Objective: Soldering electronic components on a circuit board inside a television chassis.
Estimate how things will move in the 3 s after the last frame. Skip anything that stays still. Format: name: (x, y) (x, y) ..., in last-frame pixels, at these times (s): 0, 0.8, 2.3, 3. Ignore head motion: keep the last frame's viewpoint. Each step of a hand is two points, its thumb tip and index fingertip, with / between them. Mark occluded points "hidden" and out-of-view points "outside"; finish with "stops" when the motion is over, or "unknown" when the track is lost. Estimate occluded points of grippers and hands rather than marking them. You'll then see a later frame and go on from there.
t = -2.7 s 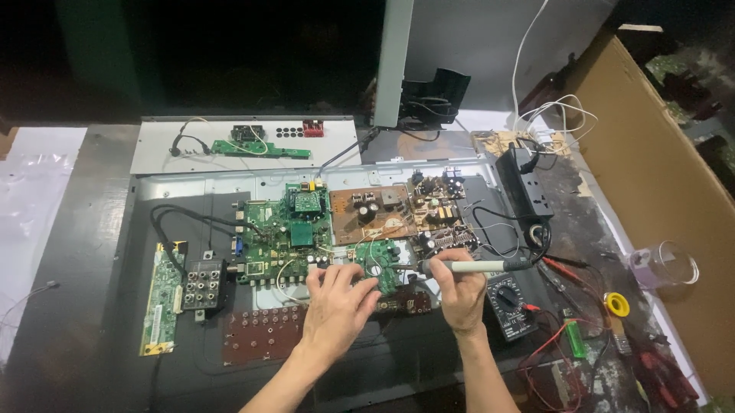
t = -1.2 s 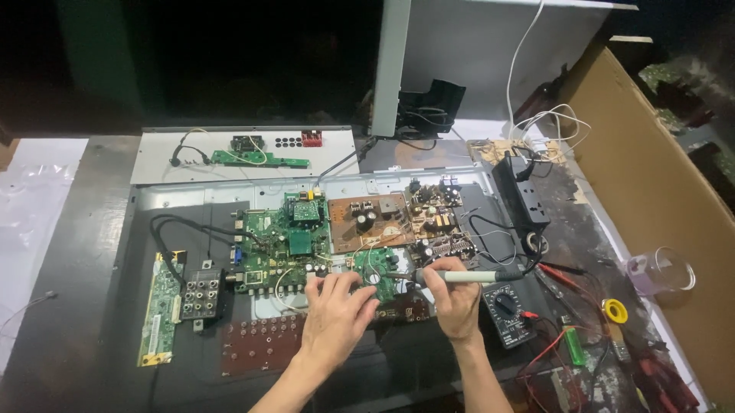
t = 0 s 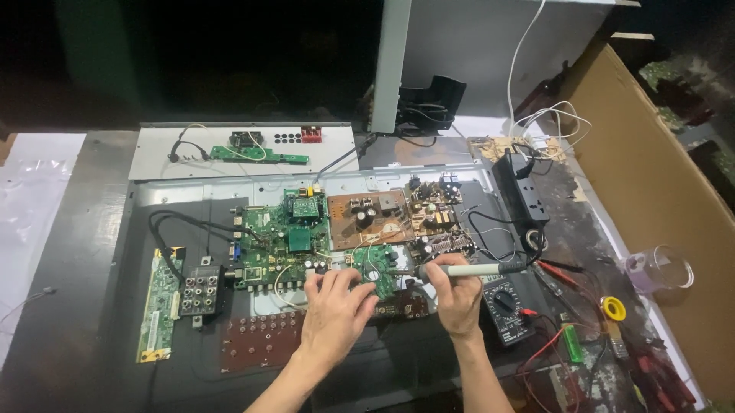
left hand: (375, 299)/(372, 289) (375, 298)/(371, 288) (373, 300)/(371, 290) (317, 281)/(313, 262)

